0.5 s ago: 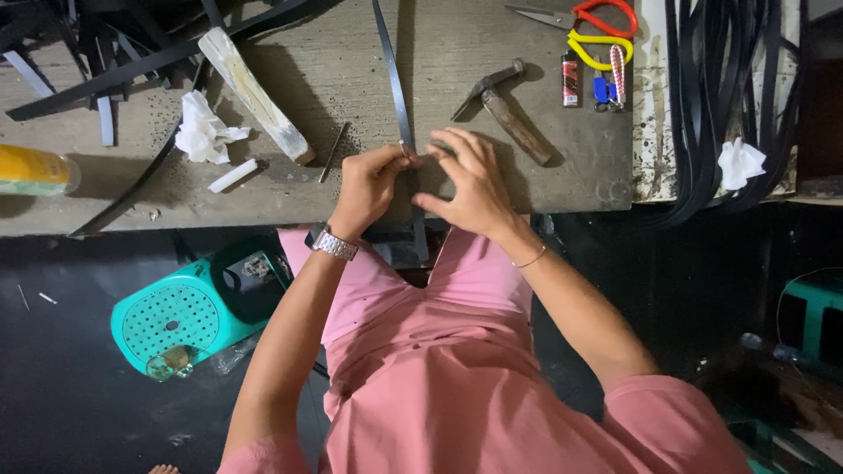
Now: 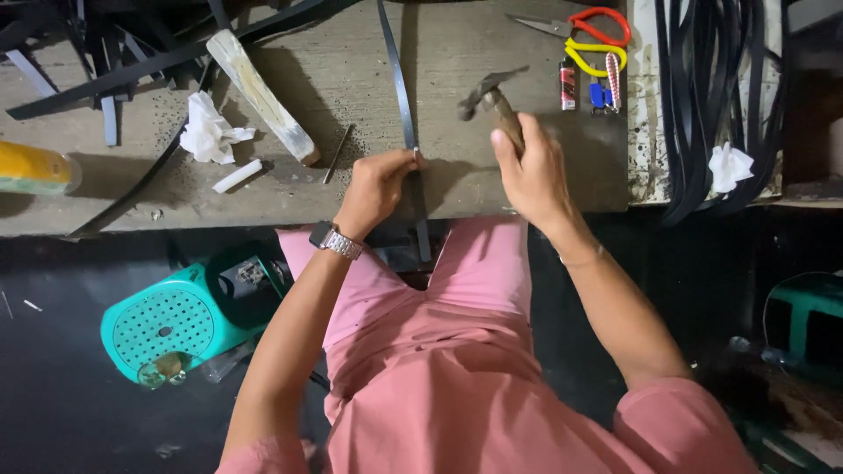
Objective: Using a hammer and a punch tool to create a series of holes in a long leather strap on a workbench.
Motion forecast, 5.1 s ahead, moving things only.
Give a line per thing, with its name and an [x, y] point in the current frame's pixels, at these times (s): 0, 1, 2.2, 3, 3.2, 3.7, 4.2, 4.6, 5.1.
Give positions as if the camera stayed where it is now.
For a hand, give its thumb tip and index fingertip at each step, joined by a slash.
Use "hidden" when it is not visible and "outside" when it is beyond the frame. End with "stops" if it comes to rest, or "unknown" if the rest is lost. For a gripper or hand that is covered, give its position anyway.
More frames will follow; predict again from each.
wooden-handled hammer: [501, 111] [498, 110] [515, 106] [515, 106] [515, 106] [503, 107] [455, 147] [483, 124] [498, 115]
small metal hole punch: [416, 155] [418, 155] [403, 143] [403, 143] [405, 145] [412, 150] stops
right hand: [494, 139]/[507, 118] [488, 132]/[497, 98] [413, 205]/[429, 166] [416, 206]/[429, 167] [416, 206]/[424, 162] [509, 129]/[521, 112] [462, 176]/[469, 158] [480, 155]/[496, 134] [420, 183]/[425, 148]

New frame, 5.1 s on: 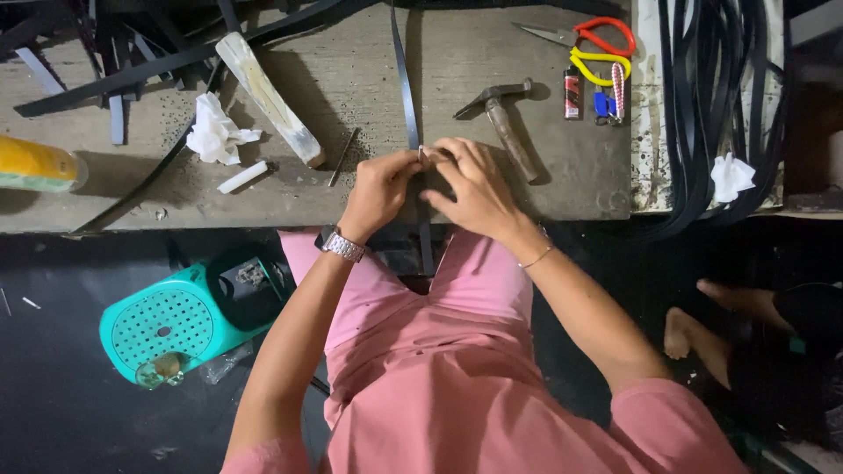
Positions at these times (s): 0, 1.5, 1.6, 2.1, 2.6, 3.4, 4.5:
small metal hole punch: [421, 154] [405, 144] [406, 144] [408, 146] [412, 150] [413, 150] [407, 143]
right hand: [425, 188]/[430, 153] [419, 214]/[433, 173] [419, 214]/[433, 173] [418, 213]/[431, 171] [420, 206]/[434, 168] [508, 149]/[520, 130] [509, 148]/[519, 130]

